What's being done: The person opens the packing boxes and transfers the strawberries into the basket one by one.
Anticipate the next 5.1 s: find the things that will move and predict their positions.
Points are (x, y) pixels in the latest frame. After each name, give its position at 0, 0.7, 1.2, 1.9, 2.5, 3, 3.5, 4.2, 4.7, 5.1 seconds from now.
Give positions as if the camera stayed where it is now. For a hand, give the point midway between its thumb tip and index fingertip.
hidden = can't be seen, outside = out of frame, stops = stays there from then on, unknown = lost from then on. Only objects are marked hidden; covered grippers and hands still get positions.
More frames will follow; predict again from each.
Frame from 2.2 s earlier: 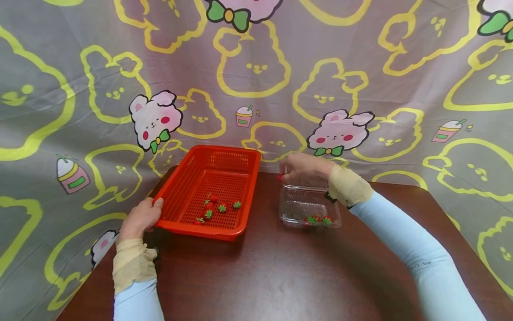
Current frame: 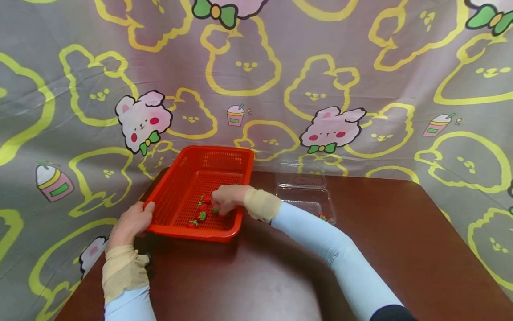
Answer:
small red strawberry with green top: (303, 221) (303, 221) (303, 221) (303, 221) (303, 221) (302, 220) (300, 209) (279, 182) (252, 175) (230, 176)
right hand: (223, 210) (217, 201) (241, 179) (293, 189) (302, 216) (303, 220) (300, 209) (279, 183) (251, 177) (229, 177)

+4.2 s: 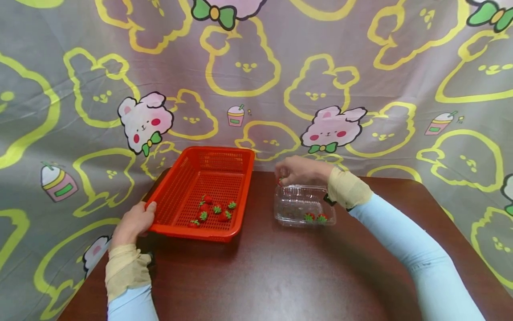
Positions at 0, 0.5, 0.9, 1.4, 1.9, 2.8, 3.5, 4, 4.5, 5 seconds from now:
small red strawberry with green top: (280, 182) (253, 174) (231, 176) (218, 187) (214, 195) (217, 198) stops
right hand: (279, 183) (251, 177) (230, 177) (217, 187) (214, 196) (216, 196) (238, 172) (277, 177) (299, 193) (304, 214)

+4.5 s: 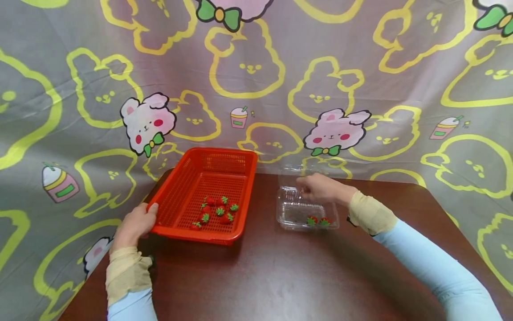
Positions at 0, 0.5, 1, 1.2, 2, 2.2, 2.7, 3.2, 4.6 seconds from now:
small red strawberry with green top: (313, 221) (313, 221) (312, 220) (311, 219) (281, 189) (268, 181) (238, 180) (217, 195) (213, 220)
right hand: (302, 196) (306, 217) (309, 222) (309, 221) (279, 191) (267, 184) (237, 183) (215, 198) (209, 213)

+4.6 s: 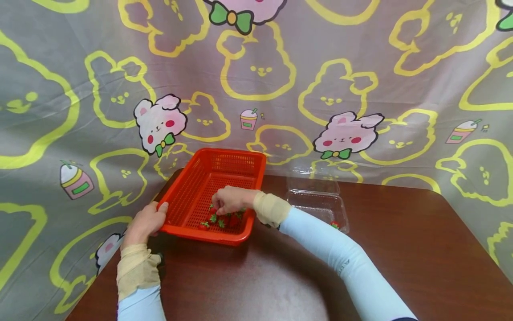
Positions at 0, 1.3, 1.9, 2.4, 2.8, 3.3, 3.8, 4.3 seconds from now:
small red strawberry with green top: (335, 226) (335, 226) (335, 226) (333, 225) (330, 223) (329, 221) (321, 206) (301, 185)
right hand: (217, 213) (314, 175) (327, 218) (333, 225) (328, 223) (331, 222) (322, 212) (298, 192)

